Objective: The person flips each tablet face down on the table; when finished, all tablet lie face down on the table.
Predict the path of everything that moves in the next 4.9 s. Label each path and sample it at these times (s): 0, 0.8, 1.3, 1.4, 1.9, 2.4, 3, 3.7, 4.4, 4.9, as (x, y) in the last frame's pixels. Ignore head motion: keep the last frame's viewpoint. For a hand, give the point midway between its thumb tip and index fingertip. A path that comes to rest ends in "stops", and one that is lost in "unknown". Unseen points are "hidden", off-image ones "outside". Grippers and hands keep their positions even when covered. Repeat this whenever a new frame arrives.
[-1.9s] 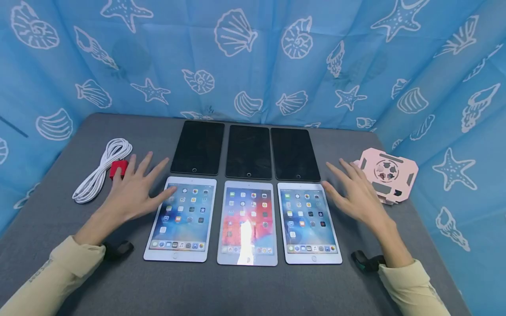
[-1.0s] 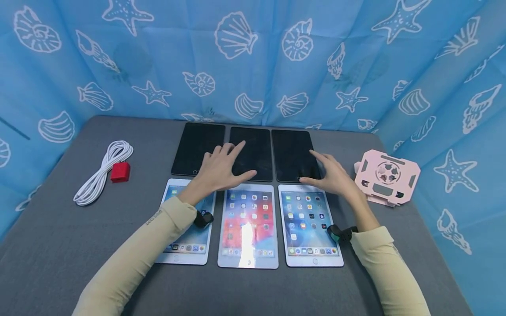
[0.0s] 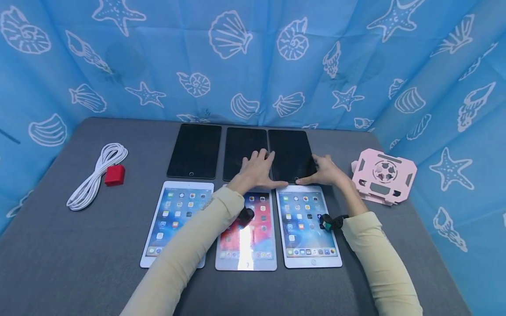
black-screened gray tablet: (292, 155) (292, 156) (293, 155) (294, 154) (295, 149) (294, 146) (297, 143) (295, 143) (288, 142) (283, 141)
right hand: (311, 167) (313, 168) (314, 166) (314, 164) (313, 157) (311, 151) (311, 148) (308, 147) (296, 153) (290, 163)

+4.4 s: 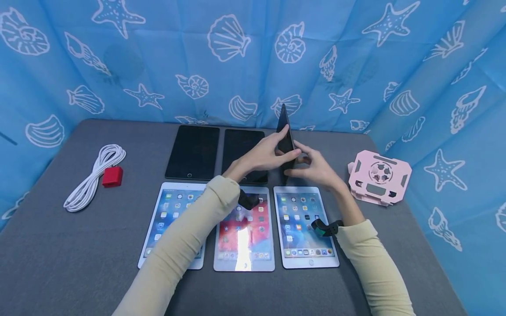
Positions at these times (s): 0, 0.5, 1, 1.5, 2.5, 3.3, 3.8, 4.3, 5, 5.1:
black-screened gray tablet: (285, 143) (281, 143) (276, 143) (272, 144) (276, 150) (286, 155) (289, 157) stops
left hand: (297, 138) (290, 142) (280, 145) (272, 145) (268, 154) (278, 162) (281, 165) stops
right hand: (293, 155) (287, 164) (286, 169) (285, 170) (293, 171) (306, 172) (311, 173) stops

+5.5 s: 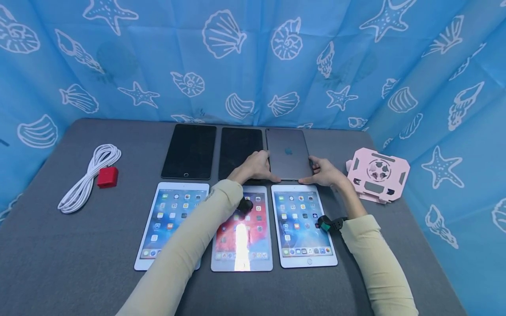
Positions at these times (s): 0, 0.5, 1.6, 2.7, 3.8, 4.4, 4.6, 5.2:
left hand: (280, 166) (280, 166) (255, 155) (229, 161) stops
right hand: (310, 168) (310, 168) (284, 154) (266, 165) (265, 168) (266, 165) (266, 164) (265, 160)

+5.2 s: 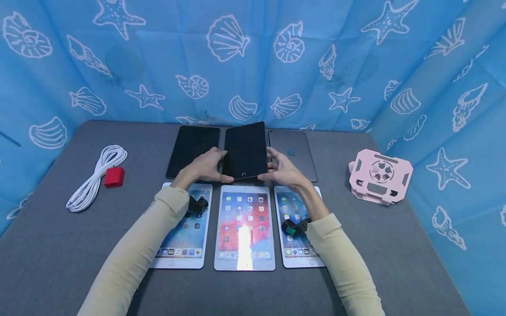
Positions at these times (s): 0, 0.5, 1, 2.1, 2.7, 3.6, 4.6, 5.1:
black-screened gray tablet: (245, 151) (249, 147) (256, 145) (264, 143) (266, 142) (260, 142) (244, 146) (241, 150)
left hand: (234, 165) (239, 165) (248, 165) (260, 166) (266, 167) (266, 140) (242, 147) (233, 153)
right hand: (268, 161) (269, 155) (273, 150) (276, 147) (277, 147) (264, 155) (257, 169) (257, 171)

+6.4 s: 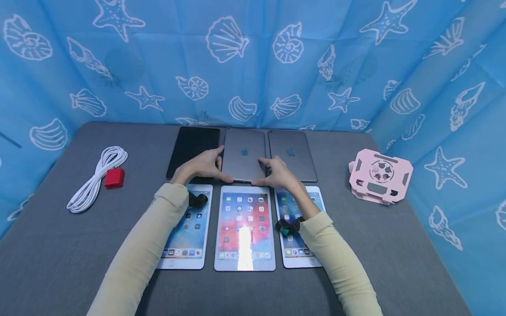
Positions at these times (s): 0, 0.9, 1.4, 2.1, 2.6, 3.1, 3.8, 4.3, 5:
left hand: (233, 161) (234, 163) (234, 163) (229, 162) (203, 160) (182, 161) stops
right hand: (260, 170) (261, 170) (261, 169) (255, 164) (238, 156) (221, 162) (215, 170) (215, 168) (214, 164)

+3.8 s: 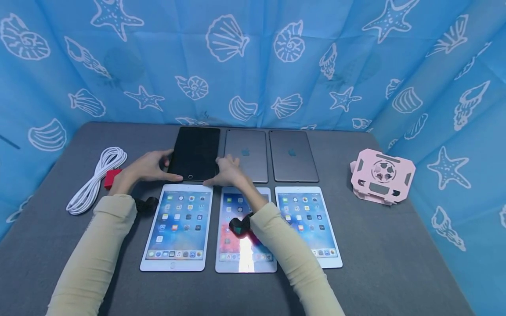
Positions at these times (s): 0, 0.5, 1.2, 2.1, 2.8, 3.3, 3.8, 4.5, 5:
black-screened gray tablet: (195, 154) (194, 153) (195, 152) (196, 149) (200, 147) (204, 145) (209, 141) (208, 138) (204, 139)
left hand: (182, 163) (182, 163) (183, 162) (184, 162) (190, 161) (197, 161) (205, 161) (208, 162) (202, 139)
right hand: (215, 170) (215, 169) (215, 164) (215, 161) (214, 156) (216, 152) (215, 147) (210, 147) (205, 156)

